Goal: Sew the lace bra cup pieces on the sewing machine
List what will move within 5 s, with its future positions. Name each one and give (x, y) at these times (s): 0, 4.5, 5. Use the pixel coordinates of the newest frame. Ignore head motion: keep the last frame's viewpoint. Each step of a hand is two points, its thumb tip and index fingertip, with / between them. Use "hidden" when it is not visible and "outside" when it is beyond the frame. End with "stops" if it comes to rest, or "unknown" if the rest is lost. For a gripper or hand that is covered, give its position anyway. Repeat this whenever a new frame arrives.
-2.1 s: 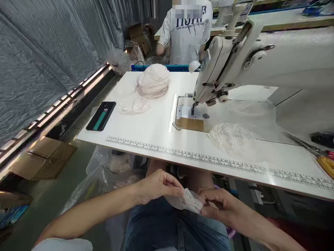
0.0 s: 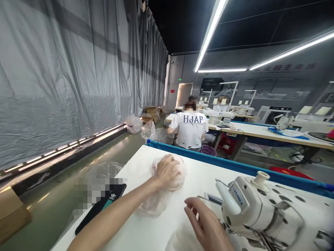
thick stack of pale pink lace cup pieces: (171, 174) (172, 176) (181, 209)
left hand: (179, 175)/(180, 170) (179, 155)/(173, 151) (197, 189)/(195, 182)
right hand: (185, 209)/(184, 210) (184, 193)/(181, 189) (204, 220)/(199, 206)

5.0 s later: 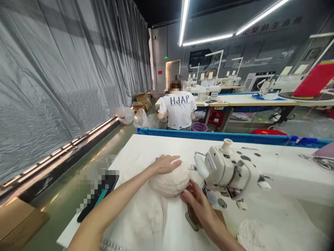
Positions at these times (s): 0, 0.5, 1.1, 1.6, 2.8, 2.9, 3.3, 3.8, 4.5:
small bunch of white mesh cup pieces: (145, 213) (168, 238) (135, 206) (132, 209) stops
thick stack of pale pink lace cup pieces: (170, 180) (170, 184) (170, 198) outside outside outside outside outside outside
left hand: (182, 162)/(182, 156) (170, 209)/(170, 185) (132, 230)/(144, 213) outside/(199, 216) outside outside outside outside outside
right hand: (185, 184)/(184, 174) (175, 191)/(170, 175) (167, 199)/(163, 189) (180, 242)/(173, 220) outside outside outside outside outside

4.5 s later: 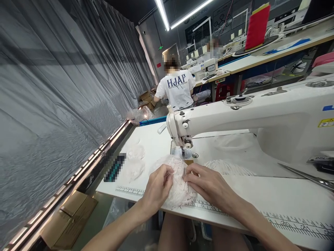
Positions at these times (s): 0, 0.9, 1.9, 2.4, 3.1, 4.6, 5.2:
thick stack of pale pink lace cup pieces: (174, 182) (173, 182) (166, 173) (167, 175) (166, 175) stops
left hand: (170, 175)/(174, 176) (171, 184)/(188, 184) (161, 173)/(170, 176) (164, 171)/(178, 166) (163, 176)/(176, 178) (174, 182)/(175, 171) (158, 175)/(170, 181)
right hand: (191, 178)/(185, 182) (185, 172)/(183, 181) (184, 177)/(177, 177) (183, 170)/(176, 172) (180, 178)/(176, 177) (178, 170)/(174, 171) (176, 187)/(171, 187)

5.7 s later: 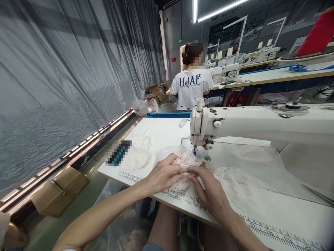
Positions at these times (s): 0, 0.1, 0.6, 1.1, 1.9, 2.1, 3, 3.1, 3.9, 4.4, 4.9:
thick stack of pale pink lace cup pieces: (178, 169) (177, 169) (176, 167) (174, 166) stops
left hand: (184, 178)/(182, 176) (180, 171)/(178, 172) (171, 166)/(179, 169) (168, 170)/(179, 176) (175, 177)/(177, 179) (172, 173)/(177, 178) (170, 173)/(175, 175) (171, 172)/(173, 174) (174, 167)/(170, 172) (170, 167)/(173, 166) (164, 166)/(173, 173)
right hand: (193, 175)/(188, 173) (193, 177)/(190, 173) (186, 183)/(178, 179) (186, 180)/(178, 179) (185, 182)/(178, 181) (185, 182)/(178, 182) (186, 174)/(181, 173) (187, 176)/(184, 172) (187, 177)/(182, 179) (183, 168)/(181, 167) (185, 177)/(178, 176)

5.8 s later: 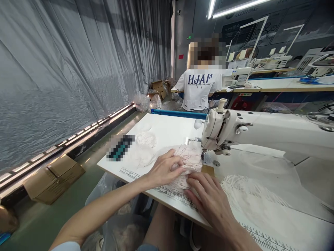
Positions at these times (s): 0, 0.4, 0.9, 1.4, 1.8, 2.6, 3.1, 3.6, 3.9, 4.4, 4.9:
thick stack of pale pink lace cup pieces: (181, 168) (181, 168) (181, 167) (180, 167) (179, 167) (178, 168) (178, 165) (176, 167) stops
left hand: (185, 168)/(182, 169) (184, 169)/(182, 171) (184, 178)/(180, 169) (177, 166)/(182, 161) (174, 171)/(181, 178) (175, 174)/(178, 174) (175, 171)/(175, 170) (179, 176)/(176, 172) (176, 170)/(175, 169) (179, 170)/(174, 170) (177, 176)/(174, 170)
right hand: (190, 186)/(188, 185) (195, 179)/(188, 181) (191, 169)/(190, 176) (187, 181)/(186, 180) (189, 183)/(184, 182) (187, 173)/(184, 175) (182, 189)/(179, 184) (186, 177)/(180, 175) (192, 177)/(183, 172) (184, 181)/(179, 181) (184, 174)/(183, 181)

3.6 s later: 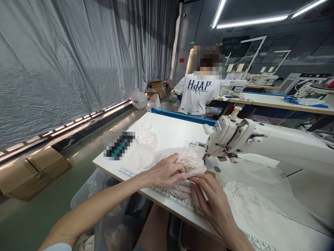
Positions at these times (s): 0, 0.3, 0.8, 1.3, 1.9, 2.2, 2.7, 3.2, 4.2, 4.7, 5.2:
left hand: (186, 180)/(182, 176) (182, 174)/(181, 173) (185, 174)/(180, 173) (183, 180)/(180, 173) (182, 170)/(178, 169) (183, 170)/(178, 169) (185, 173)/(178, 171) (185, 180)/(180, 168) (182, 169)/(188, 172) (184, 169)/(183, 166) (181, 170)/(188, 173)
right hand: (195, 182)/(188, 180) (201, 182)/(192, 177) (191, 186)/(186, 185) (192, 179)/(190, 186) (192, 188)/(188, 184) (193, 184)/(188, 185) (193, 178)/(192, 184) (194, 169)/(195, 179) (197, 178)/(191, 179) stops

